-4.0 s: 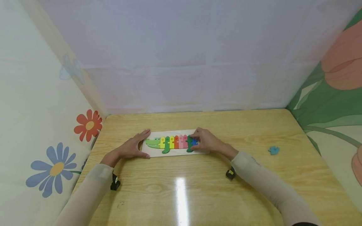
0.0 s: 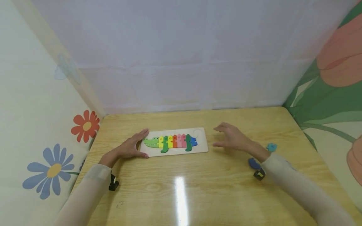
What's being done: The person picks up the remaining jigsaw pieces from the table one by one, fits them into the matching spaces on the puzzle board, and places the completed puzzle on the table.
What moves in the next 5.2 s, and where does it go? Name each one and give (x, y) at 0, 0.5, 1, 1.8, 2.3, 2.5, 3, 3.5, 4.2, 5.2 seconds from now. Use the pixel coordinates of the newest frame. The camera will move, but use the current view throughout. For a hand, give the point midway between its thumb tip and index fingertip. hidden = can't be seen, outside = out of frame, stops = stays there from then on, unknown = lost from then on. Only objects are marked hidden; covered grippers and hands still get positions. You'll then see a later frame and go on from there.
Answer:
right hand: (207, 137) (219, 136) (228, 138) (241, 142) (247, 144) (250, 145) (254, 146) (259, 148) (263, 148) (265, 149)

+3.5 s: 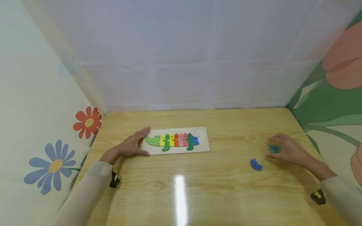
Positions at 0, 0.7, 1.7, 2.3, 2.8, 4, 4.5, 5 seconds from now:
teal puzzle piece: (274, 149) (274, 149) (274, 149) (273, 149) (272, 149) (267, 144) (263, 142) (259, 141)
right hand: (261, 149) (266, 149) (267, 151) (266, 150) (266, 150) (261, 145) (257, 143) (252, 142)

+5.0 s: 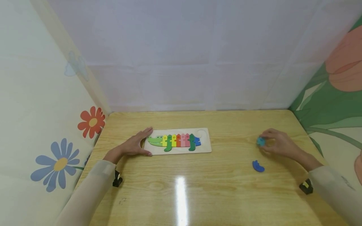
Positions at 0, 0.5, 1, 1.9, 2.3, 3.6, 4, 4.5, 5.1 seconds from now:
teal puzzle piece: (261, 142) (256, 140) (250, 140) (241, 138) (237, 137) (224, 136) (221, 136) (218, 136) (213, 136)
right hand: (254, 143) (250, 142) (244, 141) (235, 140) (231, 139) (218, 138) (215, 138) (211, 139) (207, 138)

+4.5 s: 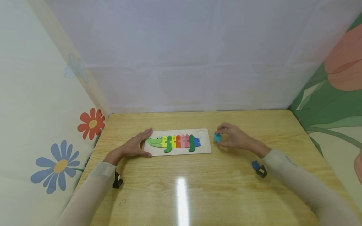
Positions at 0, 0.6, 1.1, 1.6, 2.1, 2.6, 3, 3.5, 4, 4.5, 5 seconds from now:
teal puzzle piece: (217, 137) (213, 136) (210, 137) (207, 138) (204, 138) stops
right hand: (211, 139) (206, 138) (203, 139) (200, 139) (198, 139) stops

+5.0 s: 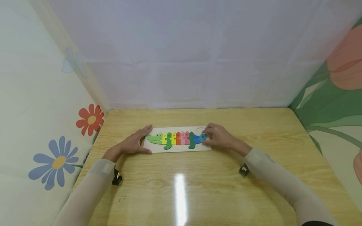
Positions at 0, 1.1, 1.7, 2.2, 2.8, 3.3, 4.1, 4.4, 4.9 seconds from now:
right hand: (196, 138) (204, 138) (211, 139) (216, 141) (225, 144) (232, 147) (240, 155) (244, 157) (248, 162)

